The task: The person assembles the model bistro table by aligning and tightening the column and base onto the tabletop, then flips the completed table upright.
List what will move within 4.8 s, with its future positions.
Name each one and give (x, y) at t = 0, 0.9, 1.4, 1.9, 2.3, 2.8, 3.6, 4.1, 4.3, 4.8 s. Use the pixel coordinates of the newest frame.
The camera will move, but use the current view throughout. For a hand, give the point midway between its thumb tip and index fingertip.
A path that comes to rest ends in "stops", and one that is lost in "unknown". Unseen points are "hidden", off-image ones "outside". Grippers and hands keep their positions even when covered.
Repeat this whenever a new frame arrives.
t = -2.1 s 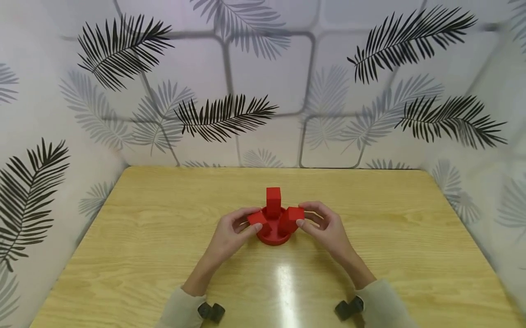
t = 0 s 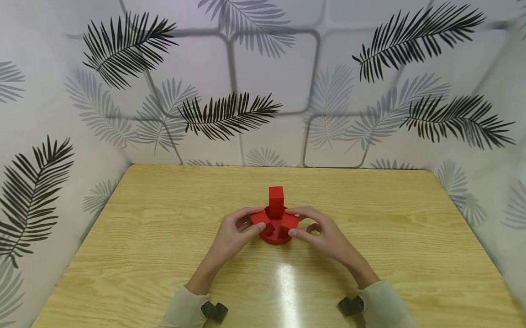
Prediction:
right hand: (287, 218) (288, 213) (287, 212) (285, 212) (287, 210) (296, 209) (298, 213) (299, 216) (298, 216) (295, 217)

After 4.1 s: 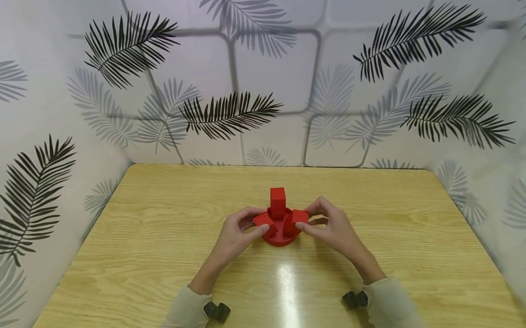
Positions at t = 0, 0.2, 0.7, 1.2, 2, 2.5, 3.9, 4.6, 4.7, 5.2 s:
red round model tabletop with attached legs: (279, 229) (279, 228) (279, 227) (279, 228) (279, 228) (279, 228) (279, 229) (278, 228) (278, 227) (278, 212)
red block-shaped table leg: (297, 221) (297, 222) (296, 223) (296, 224) (296, 223) (296, 224) (296, 225) (292, 217) (292, 214) (293, 194)
right hand: (300, 215) (298, 215) (295, 216) (295, 218) (295, 217) (294, 217) (289, 222) (288, 219) (288, 219) (291, 211)

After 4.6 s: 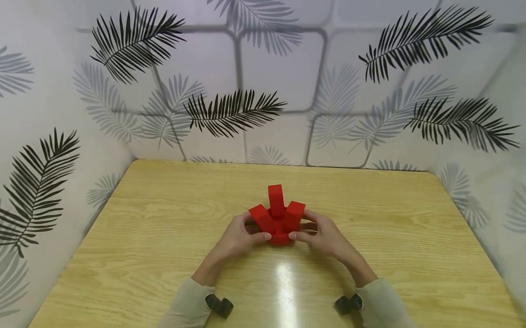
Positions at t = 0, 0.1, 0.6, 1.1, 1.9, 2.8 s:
red round model tabletop with attached legs: (279, 227) (279, 226) (280, 210) stops
red block-shaped table leg: (294, 216) (293, 213) (295, 193) (295, 186) (297, 192) hidden
left hand: (271, 221) (270, 219) (265, 205) stops
right hand: (290, 218) (289, 218) (293, 210) (294, 204) stops

